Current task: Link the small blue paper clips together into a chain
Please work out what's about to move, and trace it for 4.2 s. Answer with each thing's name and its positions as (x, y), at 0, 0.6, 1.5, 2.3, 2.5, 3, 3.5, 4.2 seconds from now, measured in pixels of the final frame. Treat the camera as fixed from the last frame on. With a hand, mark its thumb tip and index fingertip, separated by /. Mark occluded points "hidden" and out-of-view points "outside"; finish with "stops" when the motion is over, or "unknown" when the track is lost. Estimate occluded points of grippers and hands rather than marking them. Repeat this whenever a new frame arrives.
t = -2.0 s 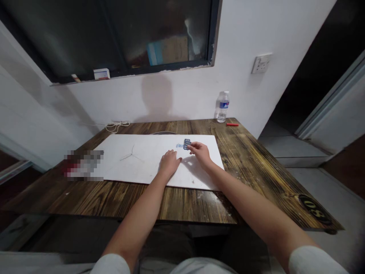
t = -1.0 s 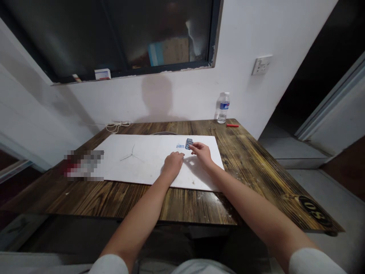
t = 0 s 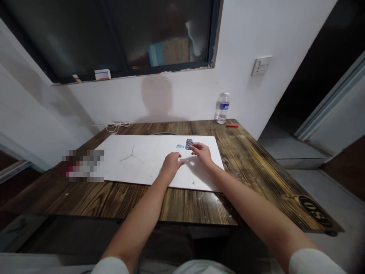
small blue and silver blister pack: (189, 144) (188, 145) (181, 152) (192, 143) (191, 144) stops
left hand: (183, 161)/(182, 158) (182, 157)/(182, 151) (180, 150)/(179, 151) (183, 156)/(181, 149) (186, 158)/(182, 151) (182, 157)/(181, 155) (182, 158)/(181, 150) (180, 159)/(183, 153)
right hand: (189, 146)/(191, 147) (188, 147)/(190, 148) (182, 154)/(183, 154) (193, 145)/(195, 145) (192, 145)/(194, 145) stops

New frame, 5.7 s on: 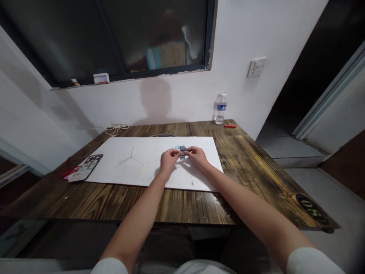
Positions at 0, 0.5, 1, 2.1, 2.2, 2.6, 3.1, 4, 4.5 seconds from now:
small blue and silver blister pack: (183, 150) (179, 153) (180, 154) (171, 150) stops
left hand: (182, 153)/(181, 153) (179, 151)/(177, 152) (180, 150)/(179, 152) (173, 148)/(171, 151) stops
right hand: (184, 152)/(185, 153) (180, 156)/(182, 155) (181, 154)/(181, 154) (183, 154)/(180, 152) (183, 154)/(181, 151) (182, 146)/(181, 141) (182, 152)/(179, 151) (181, 155)/(183, 157) (183, 155)/(183, 156)

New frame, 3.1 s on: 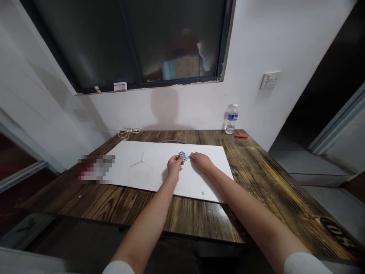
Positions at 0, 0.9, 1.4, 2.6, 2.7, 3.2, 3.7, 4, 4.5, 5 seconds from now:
small blue and silver blister pack: (188, 157) (189, 160) (188, 160) (189, 156) (189, 155) (184, 155) (184, 155) (185, 155) (183, 154) (182, 153)
right hand: (192, 159)/(189, 158) (192, 162)/(193, 164) (193, 162)/(193, 163) (192, 158)/(188, 156) (191, 158)/(187, 155) (186, 160)/(181, 157) (187, 157)/(184, 155) stops

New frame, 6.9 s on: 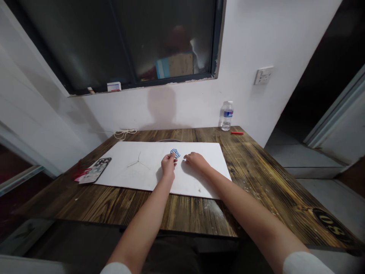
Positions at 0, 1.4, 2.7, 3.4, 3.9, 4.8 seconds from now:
small blue and silver blister pack: (175, 154) (175, 154) (185, 155) (187, 156) (186, 155) (204, 170)
small blue and silver blister pack: (176, 153) (176, 153) (186, 154) (188, 156) (187, 155) (205, 170)
left hand: (175, 152)/(174, 155) (175, 152)/(174, 155) (188, 156)/(184, 159) (191, 160)/(189, 155) (190, 158)/(190, 152) (205, 176)/(208, 169)
right hand: (187, 161)/(185, 159) (191, 154)/(186, 152) (186, 154)/(187, 155) (188, 157)/(188, 158) (187, 155)/(191, 157) (202, 171)/(207, 172)

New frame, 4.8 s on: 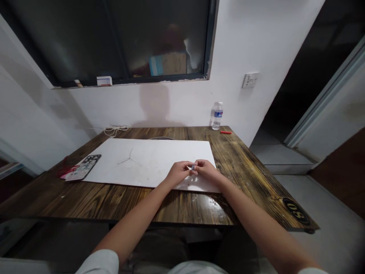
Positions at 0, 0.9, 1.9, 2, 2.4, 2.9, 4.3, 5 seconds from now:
small blue and silver blister pack: (193, 167) (187, 164) (188, 165) (188, 165) (187, 163) (186, 163) (180, 161) (178, 161)
left hand: (194, 172)/(196, 166) (189, 163)/(190, 161) (190, 165)/(191, 167) (190, 165)/(191, 167) (191, 165)/(191, 167) (191, 165)/(188, 169) (185, 159)/(183, 161) (184, 160)/(182, 163)
right hand: (191, 168)/(195, 169) (188, 171)/(189, 156) (188, 171)/(184, 160) (188, 171)/(184, 160) (190, 166)/(188, 157) (189, 166)/(191, 165) (193, 163)/(195, 164) (194, 170)/(190, 173)

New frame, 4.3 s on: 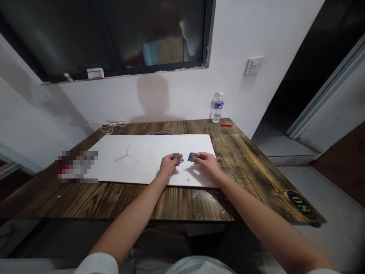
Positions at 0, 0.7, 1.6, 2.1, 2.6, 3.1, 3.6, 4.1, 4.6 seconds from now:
small blue and silver blister pack: (178, 157) (176, 156) (188, 160) (185, 159) (183, 159) (177, 156) (177, 156) (183, 159) (187, 159)
left hand: (183, 154)/(182, 157) (182, 155)/(180, 159) (190, 160)/(190, 164) (189, 161)/(188, 163) (188, 160)/(186, 163) (182, 156)/(181, 158) (182, 156)/(181, 158) (189, 163)/(187, 163) (190, 161)/(190, 162)
right hand: (192, 158)/(194, 159) (194, 165)/(190, 168) (190, 161)/(190, 159) (189, 161)/(189, 161) (190, 160)/(192, 161) (194, 161)/(193, 164) (193, 161)/(194, 162) (188, 164)/(189, 159) (191, 159)/(193, 160)

